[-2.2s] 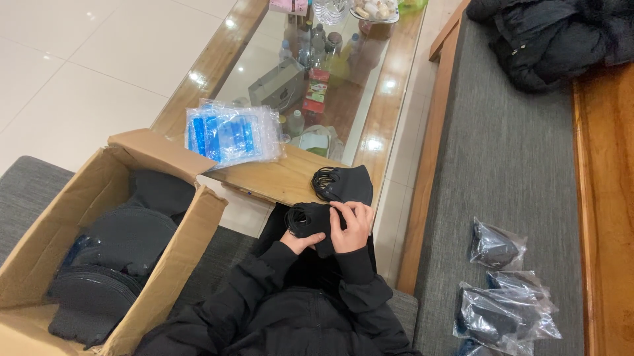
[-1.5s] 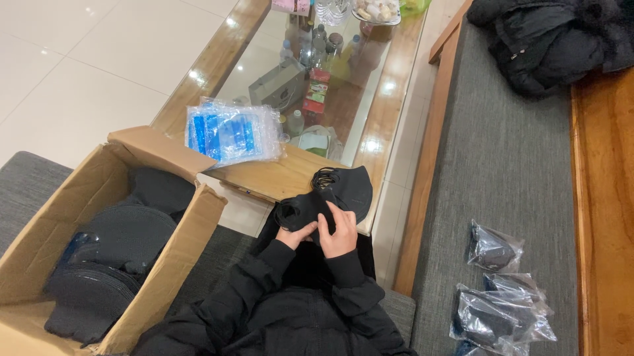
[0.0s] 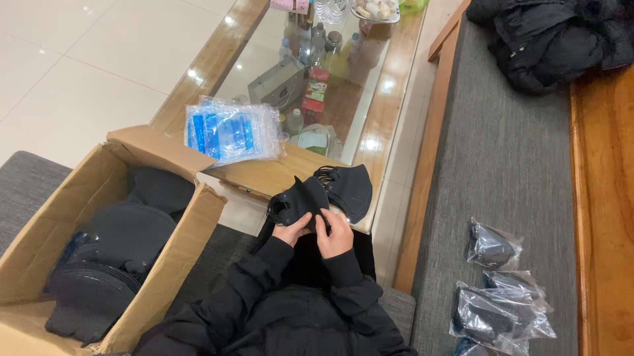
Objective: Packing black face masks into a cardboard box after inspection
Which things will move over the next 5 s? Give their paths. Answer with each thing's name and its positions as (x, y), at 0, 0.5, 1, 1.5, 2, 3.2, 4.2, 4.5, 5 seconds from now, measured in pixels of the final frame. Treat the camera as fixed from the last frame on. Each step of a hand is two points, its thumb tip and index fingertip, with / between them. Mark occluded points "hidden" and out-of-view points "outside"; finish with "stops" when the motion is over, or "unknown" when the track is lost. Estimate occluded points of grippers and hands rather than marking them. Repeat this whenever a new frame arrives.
stack of black face masks: (296, 206) (299, 206) (297, 203) (295, 202) (295, 203) (308, 211) (303, 211) (298, 206) (298, 206)
black face mask: (301, 201) (305, 200) (345, 184) stops
black face mask: hidden hidden (299, 201) (297, 200) (296, 203) (310, 210) (307, 208) (303, 202) (307, 200)
left hand: (313, 215)/(303, 203) (316, 220)/(305, 207) (308, 208)/(309, 206) (304, 207)/(306, 207) (308, 212)/(302, 202) (318, 225)/(312, 213) (316, 223)/(311, 210) (311, 216)/(303, 204) (315, 221)/(303, 206)
right hand: (318, 216)/(320, 211) (328, 211)/(329, 207) (355, 202)/(357, 201) (356, 202)/(369, 200) (352, 201)/(374, 194) (328, 214)/(339, 193) (325, 214)/(328, 209) (317, 218)/(319, 213) (325, 214)/(326, 210)

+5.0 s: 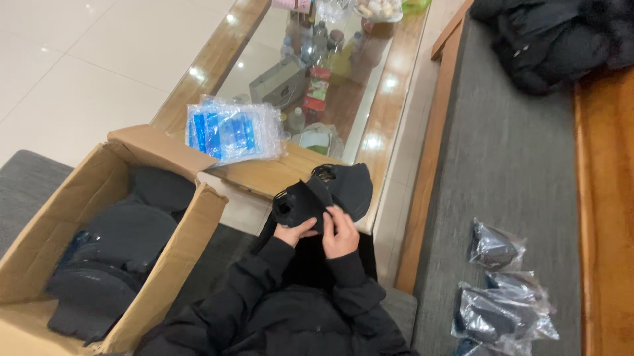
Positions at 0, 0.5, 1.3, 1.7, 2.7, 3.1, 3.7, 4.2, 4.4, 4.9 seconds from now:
stack of black face masks: (299, 206) (297, 202) (305, 206) (311, 209) (315, 219) (313, 220) (299, 204) (302, 203) (301, 208) (302, 202)
black face mask: (308, 200) (347, 184) (348, 185) (348, 186) (348, 186) (348, 186) (348, 186) (348, 186) (348, 186) hidden
black face mask: hidden (299, 201) (305, 205) (313, 207) (316, 218) (315, 218) (304, 199) (307, 198) (315, 198) (349, 186)
left hand: (316, 221)/(304, 206) (309, 211)/(303, 207) (316, 220)/(306, 204) (322, 226)/(313, 208) (327, 234)/(325, 220) (326, 235)/(324, 219) (315, 213)/(305, 201) (319, 219)/(310, 205) (316, 217)/(310, 209) (311, 215)/(306, 212)
right hand: (326, 214)/(327, 210) (358, 202)/(362, 197) (360, 201)/(374, 193) (327, 212)/(344, 194) (336, 208)/(339, 199) (332, 209)/(332, 206) (319, 218)/(319, 213) (331, 213)/(330, 207) (342, 206)/(346, 200) (362, 201)/(370, 197)

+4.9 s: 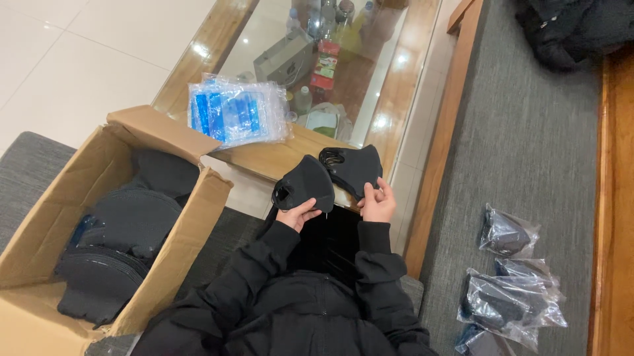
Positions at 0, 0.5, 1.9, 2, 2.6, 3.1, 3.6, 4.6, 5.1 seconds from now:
stack of black face masks: (305, 186) (310, 191) (317, 207) (317, 208) (308, 195) (307, 191) stops
black face mask: (306, 185) (311, 190) (319, 205) (319, 206) (312, 190) (311, 185) (318, 185) (356, 171) (355, 170)
left hand: (315, 199)/(309, 196) (320, 205)/(315, 195) (332, 218)/(331, 204) (332, 220)/(331, 205) (323, 204)/(316, 192) (324, 205)/(315, 190) (321, 206)/(311, 193) (311, 203)/(308, 205) (314, 198)/(312, 203)
right hand: (368, 184)/(376, 180) (364, 188)/(370, 180) (339, 192)/(341, 180) (341, 192)/(340, 188) (330, 199)/(333, 194) (332, 200)/(334, 195) (338, 194)/(341, 190) (367, 188)/(380, 179) (365, 186)/(379, 176)

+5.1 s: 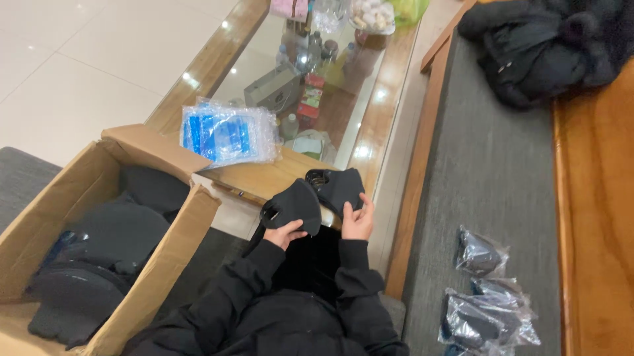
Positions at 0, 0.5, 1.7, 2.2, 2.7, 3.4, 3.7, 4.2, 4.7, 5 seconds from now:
stack of black face masks: (293, 208) (300, 213) (309, 229) (301, 224) (295, 224) (295, 216) (303, 222) (314, 223) (309, 224) (306, 227)
black face mask: (294, 207) (299, 217) (318, 253) (308, 245) (317, 238) (358, 188) (363, 167) stops
black face mask: hidden hidden hidden hidden hidden (299, 215) (308, 219) (319, 217) (315, 218) (311, 221)
left hand: (300, 215)/(298, 220) (311, 226)/(305, 214) (318, 243)/(315, 230) (315, 235)/(308, 222) (311, 232)/(303, 221) (308, 226)/(293, 228) (311, 234)/(300, 218) (325, 235)/(319, 224) (324, 235)/(318, 227) (321, 237)/(314, 229)
right hand: (348, 205)/(361, 196) (325, 220)/(335, 205) (329, 225)/(336, 210) (322, 241)/(327, 239) (332, 227)/(332, 229) (354, 209)/(348, 218) (342, 219)/(350, 219) (332, 212)/(344, 193) (333, 210)/(336, 196) (330, 213)/(332, 212)

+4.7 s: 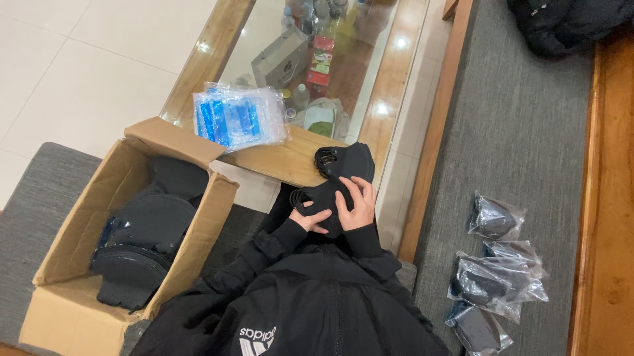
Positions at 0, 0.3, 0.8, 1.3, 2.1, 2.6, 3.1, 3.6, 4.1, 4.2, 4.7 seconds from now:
stack of black face masks: (318, 204) (315, 206) (302, 194) (298, 188) (294, 190) (314, 192) (321, 203) (318, 201) (304, 193) (305, 193) (294, 189)
black face mask: (320, 202) (317, 204) (311, 188) (337, 165) (349, 166) (351, 165) (351, 165) (351, 165) (351, 165) (351, 165) hidden
black face mask: hidden hidden hidden (299, 187) (295, 189) (316, 190) (324, 201) (320, 199) (310, 188) (314, 183) (344, 163)
left hand: (333, 212)/(328, 204) (330, 214)/(324, 206) (321, 202)/(312, 192) (307, 200)/(294, 196) (306, 201)/(294, 194) (326, 207)/(312, 193) (331, 216)/(325, 203) (328, 213)/(320, 202) (321, 206)/(309, 195) (321, 206)/(309, 195) (304, 202)/(288, 199)
right hand: (338, 191)/(341, 178) (336, 193)/(338, 193) (326, 202)/(326, 199) (353, 182)/(355, 178) (360, 182)/(372, 181) (332, 190)/(342, 178) (335, 188)/(339, 176) (334, 190)/(340, 188) (326, 197)/(328, 194) (332, 196)/(333, 192) (352, 178)/(354, 175)

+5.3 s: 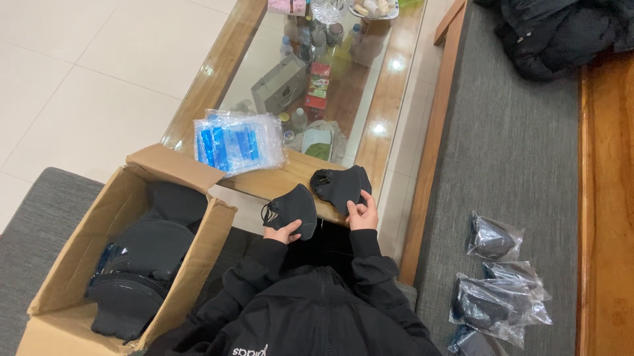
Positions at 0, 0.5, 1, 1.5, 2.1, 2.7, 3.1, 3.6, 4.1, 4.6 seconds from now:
stack of black face masks: (292, 212) (293, 214) (290, 211) (293, 212) (313, 223) (313, 224) (314, 226) (313, 227) (313, 227) (301, 220)
black face mask: (293, 211) (294, 213) (291, 210) (294, 211) (316, 221) (315, 222) (316, 224) (315, 225) (315, 225) (306, 214)
left hand: (302, 225)/(287, 220) (302, 224)/(289, 223) (302, 221)/(284, 218) (303, 224)/(286, 221) (323, 233)/(316, 219) (321, 233)/(317, 222) (321, 236)/(317, 222) (322, 236)/(317, 222) (320, 237)/(316, 224) (310, 226)/(301, 215)
right hand: (349, 203)/(361, 193) (351, 201)/(362, 189) (356, 201)/(366, 189) (358, 200)/(372, 188) (329, 209)/(334, 189) (330, 208)/(330, 199) (332, 212)/(330, 207) (331, 212)/(329, 206) (333, 211)/(333, 213) (321, 220)/(325, 213)

